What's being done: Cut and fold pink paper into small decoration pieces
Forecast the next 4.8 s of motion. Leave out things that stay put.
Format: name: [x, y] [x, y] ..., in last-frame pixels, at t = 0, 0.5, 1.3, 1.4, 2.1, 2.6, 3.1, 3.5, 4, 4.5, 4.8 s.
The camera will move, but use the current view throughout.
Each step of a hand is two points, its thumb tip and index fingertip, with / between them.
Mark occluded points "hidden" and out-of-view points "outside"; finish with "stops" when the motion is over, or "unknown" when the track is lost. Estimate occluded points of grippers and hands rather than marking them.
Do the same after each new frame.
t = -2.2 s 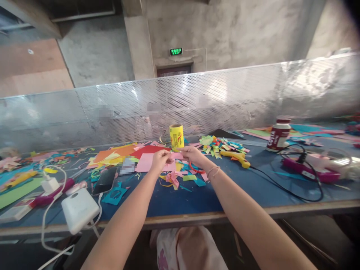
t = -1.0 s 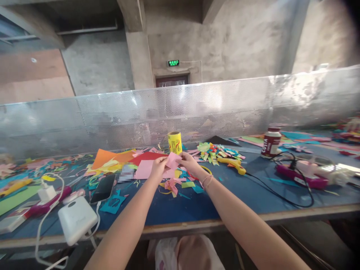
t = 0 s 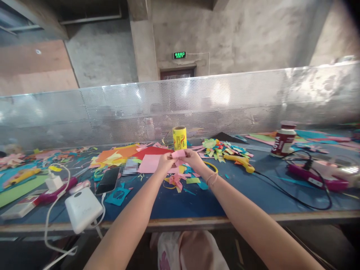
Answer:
small pink paper piece: [178, 155] [177, 157] [176, 156] [177, 155] [173, 156] stops
left hand: [180, 158]/[178, 157] [175, 156]/[175, 154] [178, 155]/[176, 154] [178, 155]/[177, 153] [176, 155]/[173, 154] [172, 153]/[168, 153] [174, 154]/[170, 154] [174, 153]/[171, 154] [175, 156]/[171, 154] stops

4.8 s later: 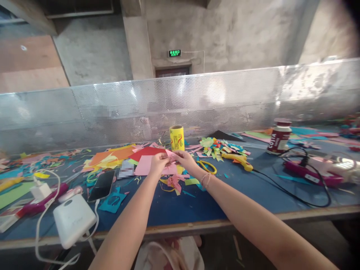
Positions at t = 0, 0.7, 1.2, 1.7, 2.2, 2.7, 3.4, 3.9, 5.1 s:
left hand: [173, 157]/[170, 156] [174, 159]/[171, 157] [170, 155]/[169, 149] [165, 151]/[163, 152] [163, 153]/[161, 152] [162, 155]/[161, 152] [169, 153]/[164, 152] [168, 152]/[165, 150] [165, 151]/[163, 149]

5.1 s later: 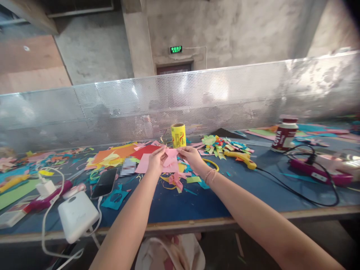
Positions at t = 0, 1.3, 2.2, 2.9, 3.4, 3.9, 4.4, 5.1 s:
left hand: [166, 149]/[165, 147] [172, 150]/[173, 152] [167, 151]/[166, 156] [179, 157]/[177, 152] [169, 154]/[170, 149] [169, 156]/[169, 150] [169, 152]/[165, 146] [168, 152]/[166, 151]
right hand: [177, 150]/[178, 151] [175, 152]/[176, 153] [172, 160]/[169, 151] [174, 155]/[172, 153] [177, 152]/[178, 152] [177, 153]/[178, 151] [178, 151]/[179, 152] [183, 158]/[181, 157]

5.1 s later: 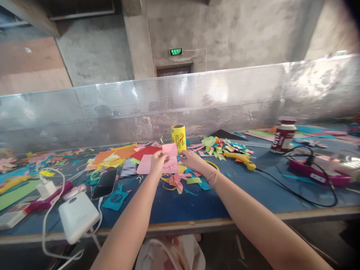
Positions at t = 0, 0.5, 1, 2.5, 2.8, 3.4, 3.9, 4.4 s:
small pink paper piece: [170, 151] [164, 150] [161, 150] [159, 145] [161, 146] [174, 150] stops
red and yellow handled scissors: [209, 164] [199, 163] [192, 150] [183, 154] [182, 154] [188, 147] [187, 147] [199, 162]
left hand: [169, 153]/[167, 152] [164, 151]/[161, 151] [161, 149]/[158, 150] [157, 148]/[155, 153] [162, 150]/[159, 152] [171, 153]/[170, 152] [171, 152]/[169, 150] [168, 154]/[168, 150]
right hand: [183, 159]/[181, 157] [197, 165]/[199, 165] [188, 151]/[192, 149] [179, 151]/[181, 155] [177, 152]/[182, 153] [180, 151]/[186, 148] [180, 150]/[186, 147] [190, 153]/[190, 149]

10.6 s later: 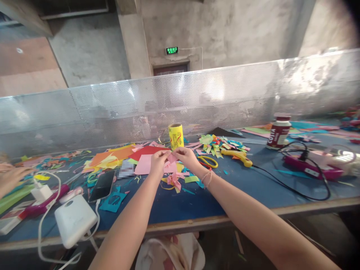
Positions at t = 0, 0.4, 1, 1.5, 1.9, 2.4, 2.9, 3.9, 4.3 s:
left hand: [171, 151]/[170, 154] [171, 151]/[168, 152] [167, 153]/[164, 154] [162, 149]/[164, 149] [167, 147]/[167, 151] [167, 148]/[166, 151] [169, 152]/[167, 152] stops
right hand: [173, 153]/[173, 156] [172, 154]/[173, 155] [172, 160]/[165, 152] [172, 158]/[166, 157] [175, 152]/[171, 151] [176, 153]/[171, 151] [178, 153]/[178, 150] [175, 154]/[169, 150] [182, 155]/[171, 149]

